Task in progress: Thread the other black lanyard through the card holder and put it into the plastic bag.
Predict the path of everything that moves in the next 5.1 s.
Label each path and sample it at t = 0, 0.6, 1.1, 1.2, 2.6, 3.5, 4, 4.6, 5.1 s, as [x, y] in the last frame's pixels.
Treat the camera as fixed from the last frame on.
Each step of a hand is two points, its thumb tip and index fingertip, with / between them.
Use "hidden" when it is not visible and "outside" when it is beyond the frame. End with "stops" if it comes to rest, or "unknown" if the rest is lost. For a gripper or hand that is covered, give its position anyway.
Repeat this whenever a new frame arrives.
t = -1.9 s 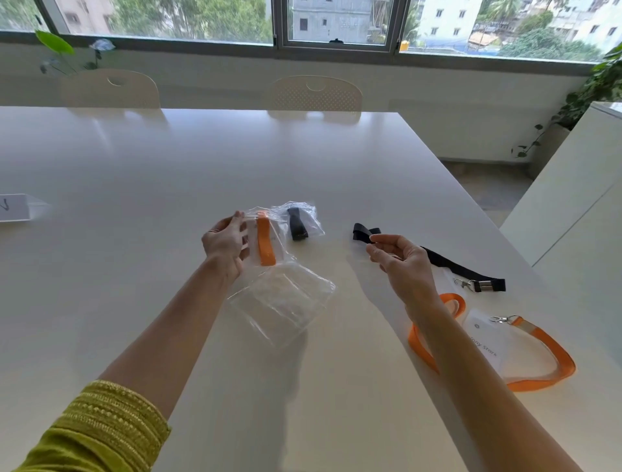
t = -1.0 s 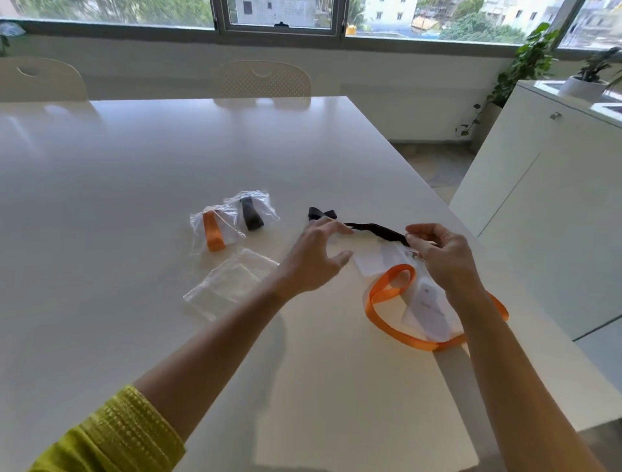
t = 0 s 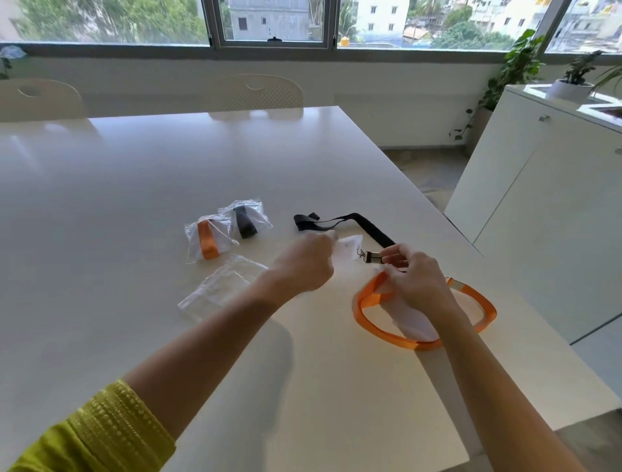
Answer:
card holder with black lanyard: [350, 247] [285, 230] [232, 198] [228, 198] [257, 235] [243, 212] [256, 245] [281, 269] [272, 272]
clear plastic zip bag: [224, 286] [224, 286] [224, 286] [224, 286] [224, 286] [224, 286] [224, 286] [224, 286] [203, 302]
left hand: [320, 249]/[328, 252] [296, 229]/[309, 225] [258, 206]/[254, 204] [258, 206]/[251, 201] [293, 239]/[301, 226] [274, 227]/[274, 217] [273, 259]/[285, 244] [244, 280]/[194, 268] [216, 271]/[205, 277]
right hand: [382, 261]/[379, 249] [318, 244]/[302, 237] [297, 246]/[286, 264] [295, 245]/[286, 264] [327, 222]/[308, 216] [309, 231]/[303, 229] [313, 225]/[298, 242] [316, 258]/[328, 250] [310, 260]/[329, 244]

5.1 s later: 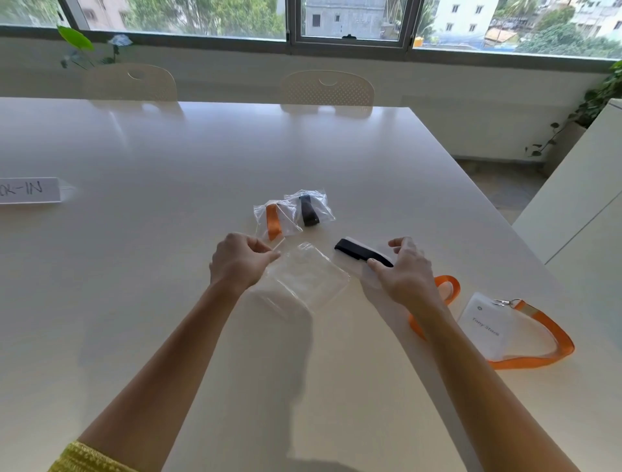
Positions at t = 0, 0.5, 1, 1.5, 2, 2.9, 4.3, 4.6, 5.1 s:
clear plastic zip bag: [296, 272] [306, 233] [324, 223] [336, 220] [343, 225] [339, 231] [328, 243] [311, 253] [309, 255]
left hand: [282, 252]/[271, 256] [303, 216]/[302, 213] [319, 224]/[326, 226] [315, 226]/[323, 231] [322, 235]/[329, 232] [322, 230]/[319, 238] [337, 276]/[328, 224] [323, 276]/[309, 235] [325, 278]/[306, 234]
right hand: [371, 257]/[391, 244] [319, 239]/[322, 230] [335, 229]/[332, 221] [331, 234]/[330, 229] [333, 238]/[332, 237] [343, 231]/[344, 228] [320, 265]/[326, 236] [373, 240]/[381, 233] [363, 255]/[373, 252]

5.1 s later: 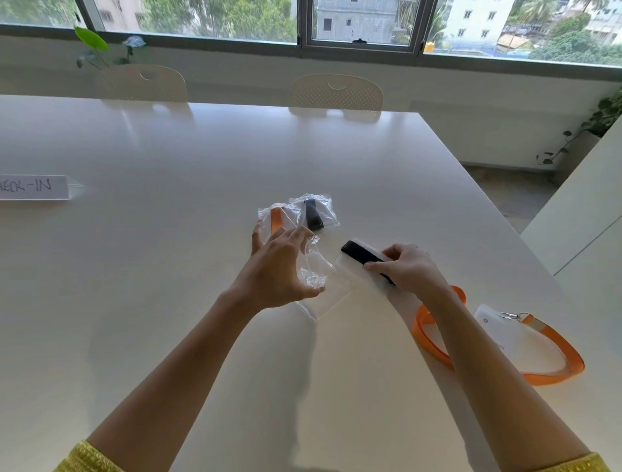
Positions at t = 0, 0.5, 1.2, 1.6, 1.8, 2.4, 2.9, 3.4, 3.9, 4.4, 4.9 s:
card holder with black lanyard: [363, 259] [372, 248] [341, 245] [330, 239] [319, 238] [338, 261] [339, 266] [338, 264] [338, 263] [334, 259] [332, 258]
clear plastic zip bag: [309, 265] [309, 265] [320, 260] [322, 257] [323, 255] [339, 260] [339, 266] [338, 264] [337, 263] [334, 260] [332, 260]
left hand: [327, 284]/[310, 239] [325, 284]/[308, 241] [343, 278]/[320, 237] [347, 264]/[320, 226] [345, 255]/[315, 222] [335, 242]/[323, 229] [331, 239]/[329, 236] [326, 238]/[324, 234] [323, 240]/[324, 234] [313, 232]/[316, 230] [312, 229]/[319, 230]
right hand: [367, 262]/[378, 259] [374, 248]/[384, 241] [335, 247]/[338, 227] [321, 245]/[329, 220] [319, 245]/[325, 237] [366, 235]/[366, 234] [374, 245]/[366, 241] [371, 243]/[367, 240] [365, 246]/[362, 242] stops

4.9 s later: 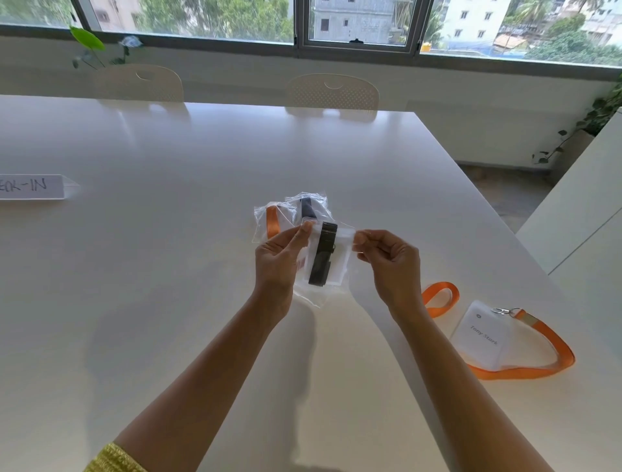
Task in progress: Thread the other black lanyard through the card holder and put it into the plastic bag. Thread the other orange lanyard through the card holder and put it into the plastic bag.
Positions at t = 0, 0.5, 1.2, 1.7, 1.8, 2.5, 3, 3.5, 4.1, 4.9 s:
card holder with black lanyard: [325, 254] [328, 254] [321, 218] [333, 224] stops
card holder with orange lanyard: [481, 334] [481, 334] [481, 334] [481, 334] [481, 334] [501, 328] [485, 308] [447, 244] [400, 207] [390, 221]
clear plastic zip bag: [328, 258] [330, 257] [324, 217] [335, 224] stops
left hand: [307, 226]/[313, 227] [306, 227]/[311, 225] [287, 210]/[292, 206] [333, 217]/[331, 195] [369, 228]/[371, 212] [506, 348]/[458, 304] [470, 290]/[456, 301] [419, 240]/[419, 249] [379, 209]/[381, 207] [372, 218]/[369, 225]
right hand: [359, 240]/[356, 235] [365, 238]/[360, 234] [377, 242]/[372, 233] [397, 241]/[393, 233] [416, 244]/[411, 236] [510, 280]/[505, 271] [513, 272]/[506, 265] [463, 243]/[441, 233] [401, 243]/[387, 262] [442, 191]/[418, 188]

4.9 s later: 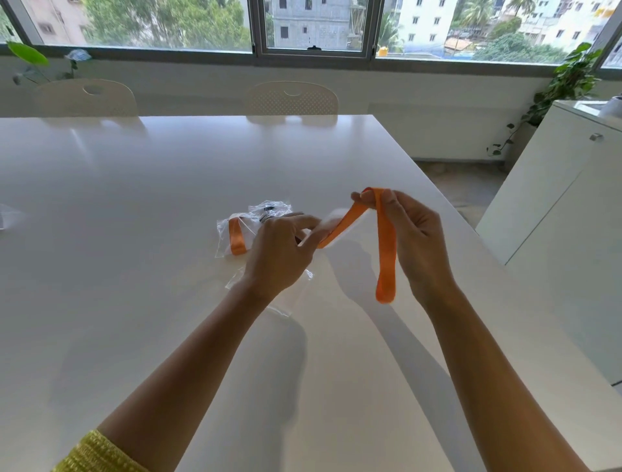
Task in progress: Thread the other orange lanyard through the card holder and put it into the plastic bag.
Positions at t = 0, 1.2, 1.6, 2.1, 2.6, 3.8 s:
card holder with orange lanyard: [338, 227] [285, 203] [273, 207] [325, 251] [353, 265] [382, 278]
clear plastic zip bag: [291, 293] [291, 293] [291, 293] [291, 293] [291, 293] [302, 238]
left hand: [329, 223]/[328, 230] [274, 209]/[277, 209] [272, 213]/[270, 211] [301, 261]/[312, 251] [281, 257]/[262, 250] [293, 238]/[285, 224]
right hand: [389, 192]/[366, 191] [339, 243]/[322, 260] [340, 236]/[331, 251] [353, 247]/[341, 251] [385, 257]/[377, 265] [294, 238]/[300, 243]

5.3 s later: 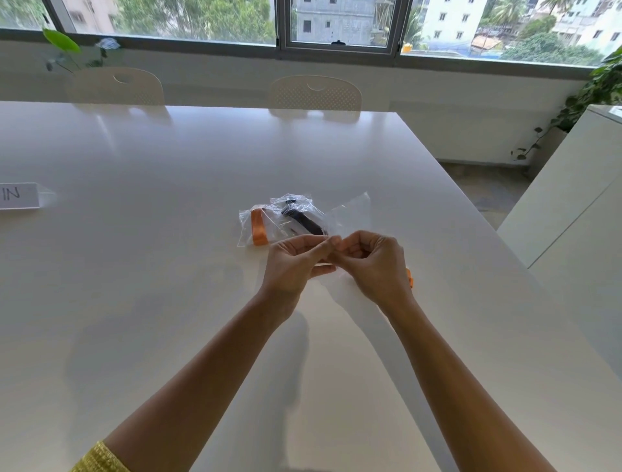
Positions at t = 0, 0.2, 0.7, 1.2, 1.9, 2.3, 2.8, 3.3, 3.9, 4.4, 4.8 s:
card holder with orange lanyard: [409, 278] [409, 278] [409, 278] [409, 278] [409, 278] [409, 278] [409, 278] [409, 278] [409, 278] [370, 268] [368, 270]
clear plastic zip bag: [342, 223] [339, 220] [337, 218] [332, 246] [329, 239] [318, 238] [320, 243] [310, 240] [313, 264] [317, 271] [312, 271]
left hand: [337, 240]/[340, 240] [328, 234]/[335, 236] [328, 239]/[334, 239] [323, 237]/[330, 241] [304, 236]/[308, 246] [297, 220]/[289, 224] [292, 225]/[292, 232] [321, 260]/[295, 208] [332, 285]/[323, 232] [335, 297]/[326, 238] [332, 295]/[318, 233]
right hand: [324, 248]/[335, 253] [327, 248]/[332, 246] [335, 237]/[336, 241] [334, 236]/[331, 236] [354, 227]/[356, 227] [343, 240]/[339, 241] [344, 243]/[343, 241] [324, 268]/[339, 216] [380, 241]/[372, 237] [382, 282]/[388, 266] [378, 281]/[381, 266]

